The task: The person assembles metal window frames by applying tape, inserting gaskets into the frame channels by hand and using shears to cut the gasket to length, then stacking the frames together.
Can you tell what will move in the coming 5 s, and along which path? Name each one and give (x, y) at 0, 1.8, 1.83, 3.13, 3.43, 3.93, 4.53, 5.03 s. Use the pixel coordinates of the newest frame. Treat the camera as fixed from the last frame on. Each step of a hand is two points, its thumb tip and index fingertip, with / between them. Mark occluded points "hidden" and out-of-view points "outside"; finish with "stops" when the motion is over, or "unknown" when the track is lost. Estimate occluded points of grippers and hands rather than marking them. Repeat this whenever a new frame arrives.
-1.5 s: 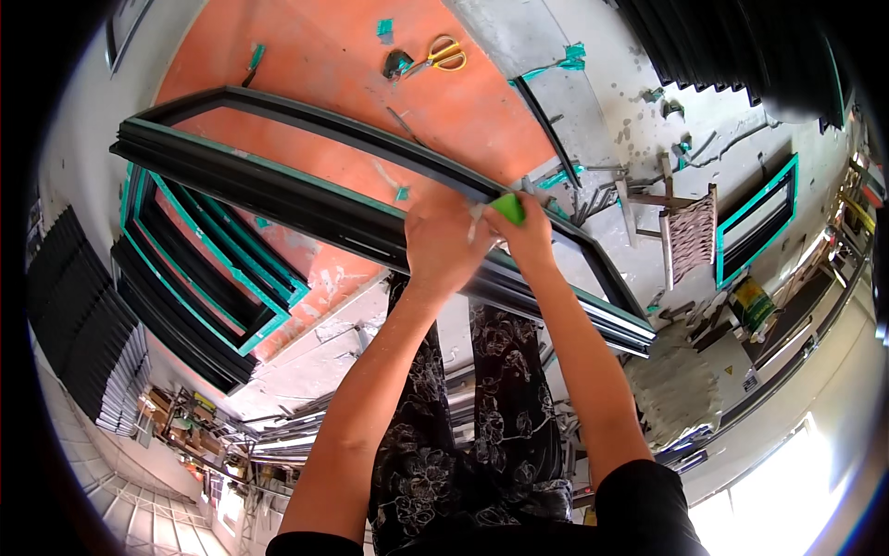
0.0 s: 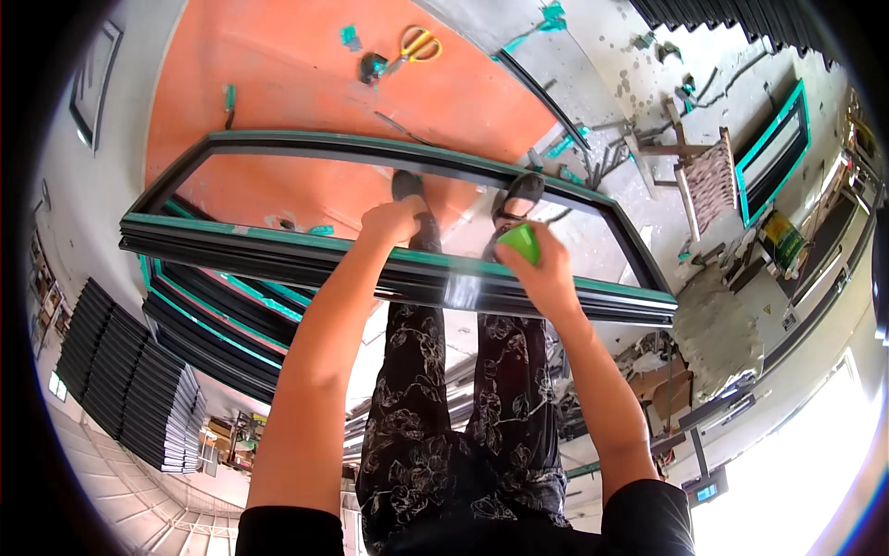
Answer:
long black window frame bundle with teal tape: (400, 229) (265, 324) (239, 307) hidden hidden hidden hidden hidden

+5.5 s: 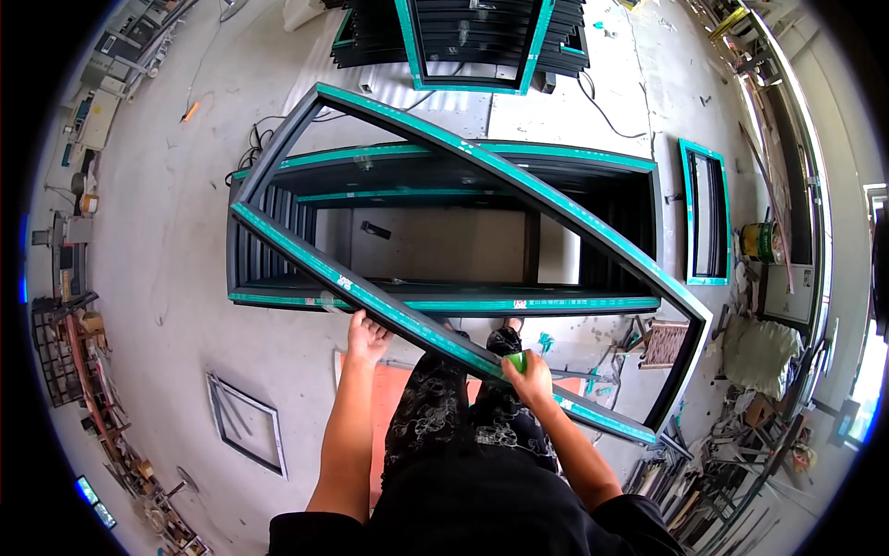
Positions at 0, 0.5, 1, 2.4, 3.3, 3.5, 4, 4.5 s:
long black window frame bundle with teal tape: (465, 257) (490, 260) (520, 277) stops
green roll of wrapping film: (515, 364) (532, 344) (560, 323) (582, 323) hidden hidden (599, 257) (592, 263)
left hand: (359, 307)/(381, 308) (434, 322)/(432, 322) (560, 338)/(556, 313) (577, 351)/(579, 346) (593, 202)/(589, 197) (611, 208)/(605, 207) (621, 204)/(622, 197) (578, 277)/(579, 271)
right hand: (505, 361)/(523, 364) (525, 339)/(534, 344) (583, 314)/(551, 307) (598, 312)/(577, 314) (576, 231)/(567, 225) (594, 221)/(587, 214) (612, 261)/(598, 253) (604, 270)/(585, 256)

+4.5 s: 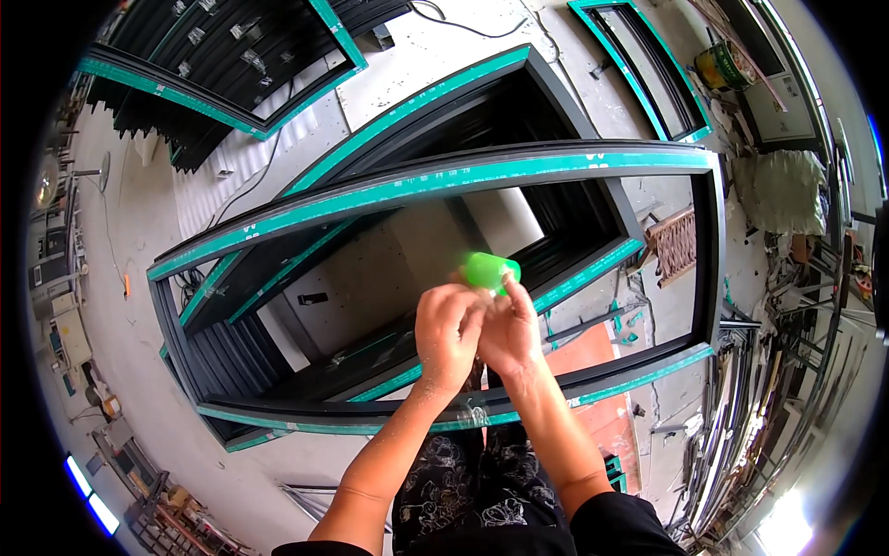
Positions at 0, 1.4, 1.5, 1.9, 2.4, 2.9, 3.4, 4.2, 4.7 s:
green roll of wrapping film: (490, 272) (474, 134) (473, 129) (472, 128) (437, 106) (510, 220) (498, 232) (470, 102) (498, 236)
left hand: (478, 307)/(473, 301) (464, 152)/(451, 138) (468, 150)/(456, 124) (469, 144)/(469, 116) (460, 116)/(438, 102) (509, 235)/(507, 196) (496, 244)/(502, 197) (487, 115)/(469, 89) (488, 241)/(498, 204)
right hand: (513, 275)/(476, 266) (489, 129)/(461, 139) (490, 125)/(458, 134) (492, 181)/(473, 184) (466, 231)/(475, 228) (489, 137)/(491, 124) (516, 208)/(480, 215) (510, 132)/(473, 137) (513, 227)/(481, 235)

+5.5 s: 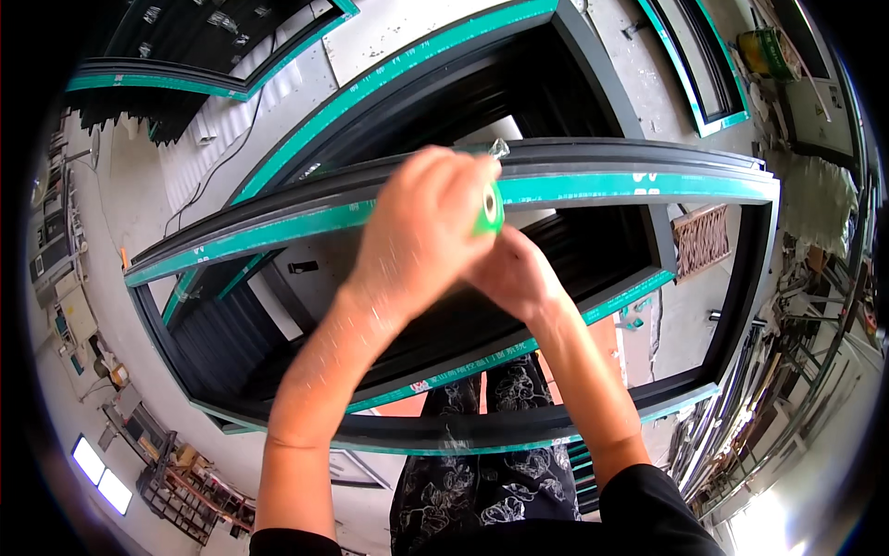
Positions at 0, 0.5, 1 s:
green roll of wrapping film: (488, 208) (485, 245) (474, 114)
left hand: (479, 212)/(490, 161) (433, 191)/(454, 157) (478, 134)/(473, 97)
right hand: (500, 215)/(475, 226) (513, 223)/(475, 237) (514, 95)/(455, 108)

